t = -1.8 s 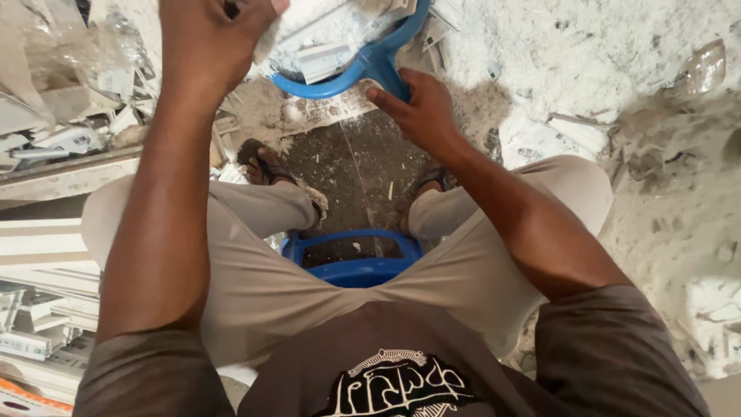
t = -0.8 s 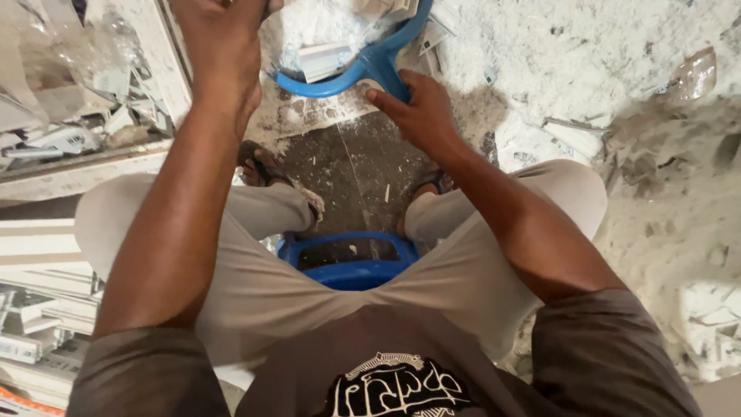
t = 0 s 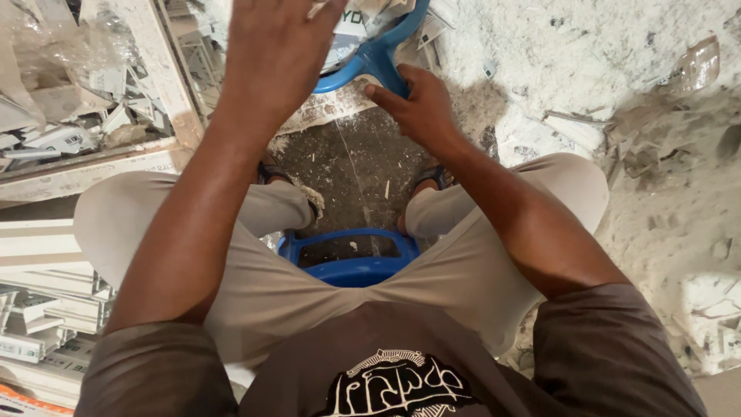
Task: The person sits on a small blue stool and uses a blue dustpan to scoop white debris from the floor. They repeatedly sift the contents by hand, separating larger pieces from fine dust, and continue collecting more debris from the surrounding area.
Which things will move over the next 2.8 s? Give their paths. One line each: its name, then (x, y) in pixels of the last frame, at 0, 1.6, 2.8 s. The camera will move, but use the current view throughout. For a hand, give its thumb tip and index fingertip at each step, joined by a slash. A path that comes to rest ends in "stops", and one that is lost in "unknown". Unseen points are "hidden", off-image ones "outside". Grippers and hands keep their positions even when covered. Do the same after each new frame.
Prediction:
blue dustpan: (357, 38) outside outside
white ridged plastic offcut: hidden (339, 14) outside
left hand: (315, 34)/outside outside unknown
right hand: (369, 91)/(383, 96) (384, 54)/(398, 66) outside

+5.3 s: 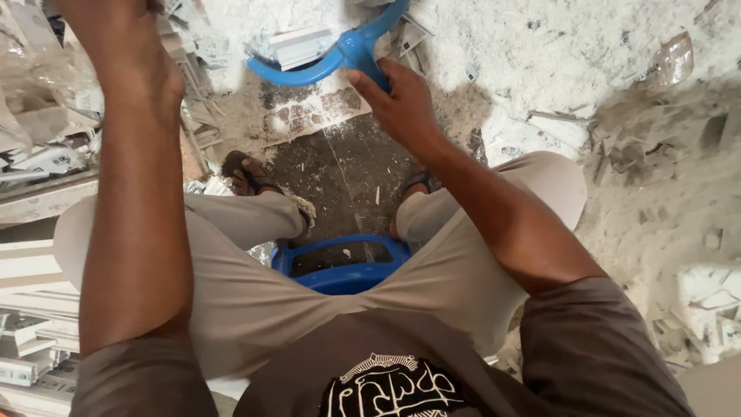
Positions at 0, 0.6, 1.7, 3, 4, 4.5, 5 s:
blue dustpan: (324, 32) outside outside (317, 40) (332, 11) outside outside
white ridged plastic offcut: (301, 49) outside outside (285, 53) hidden hidden hidden
right hand: (351, 76)/(367, 90) (372, 33)/(387, 60) outside/(396, 13) (346, 84)/(364, 98) (364, 55)/(376, 77) outside/(418, 17) outside/(416, 17)

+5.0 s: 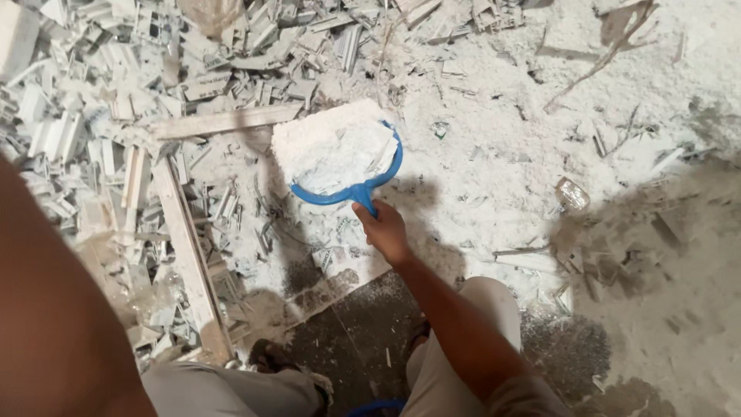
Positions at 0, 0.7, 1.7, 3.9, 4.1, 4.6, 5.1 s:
blue dustpan: (342, 156) (300, 205) (283, 263) (307, 237) (312, 224) (359, 157) (352, 152)
left hand: (103, 29)/(73, 6) (244, 233)/(234, 230) (285, 251)/(281, 238) (244, 234)/(223, 239) (243, 242)/(228, 236) (338, 363)/(348, 333) outside
right hand: (354, 205)/(364, 223) (329, 249)/(343, 261) (309, 294)/(328, 295) (331, 257)/(344, 266) (335, 248)/(345, 256) (368, 205)/(378, 219) (361, 202)/(369, 217)

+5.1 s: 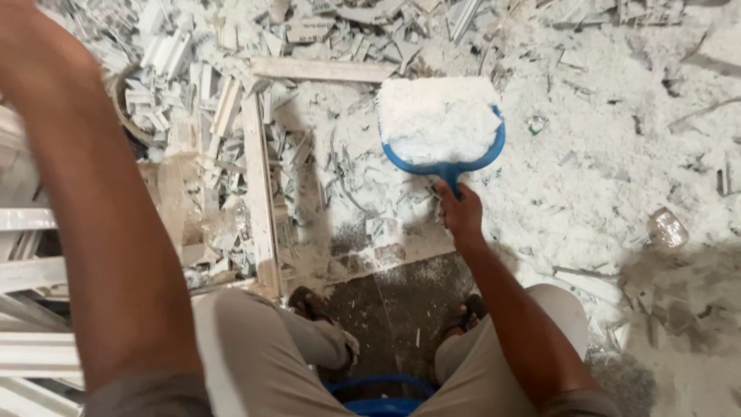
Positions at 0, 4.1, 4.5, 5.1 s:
blue dustpan: (443, 130) (455, 124) (441, 130) (391, 190)
left hand: outside (377, 313)/(390, 303) outside (355, 214)/(347, 218)
right hand: (440, 183)/(444, 200) (445, 177)/(447, 195) (436, 182)/(439, 198) (400, 233)/(409, 245)

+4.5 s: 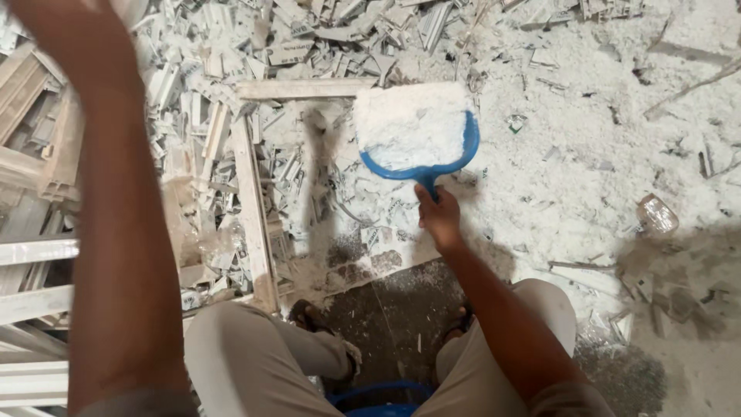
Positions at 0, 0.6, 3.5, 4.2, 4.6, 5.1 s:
blue dustpan: (417, 136) (373, 199) (369, 209) (362, 205) (365, 200) (368, 200)
left hand: (184, 29)/(160, 9) (338, 225)/(330, 230) unknown
right hand: (417, 187)/(422, 203) (385, 240)/(396, 252) (383, 243)/(389, 252) stops

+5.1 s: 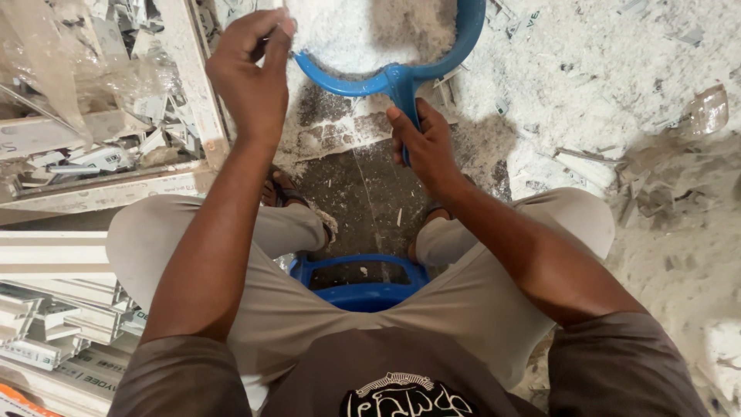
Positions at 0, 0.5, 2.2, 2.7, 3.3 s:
blue dustpan: (380, 35) (377, 36) (326, 59) (320, 60) (347, 27)
right hand: (393, 111)/(397, 124) (390, 111)/(394, 125) (371, 137)/(379, 143) (368, 140)/(379, 148) (384, 122)/(389, 126)

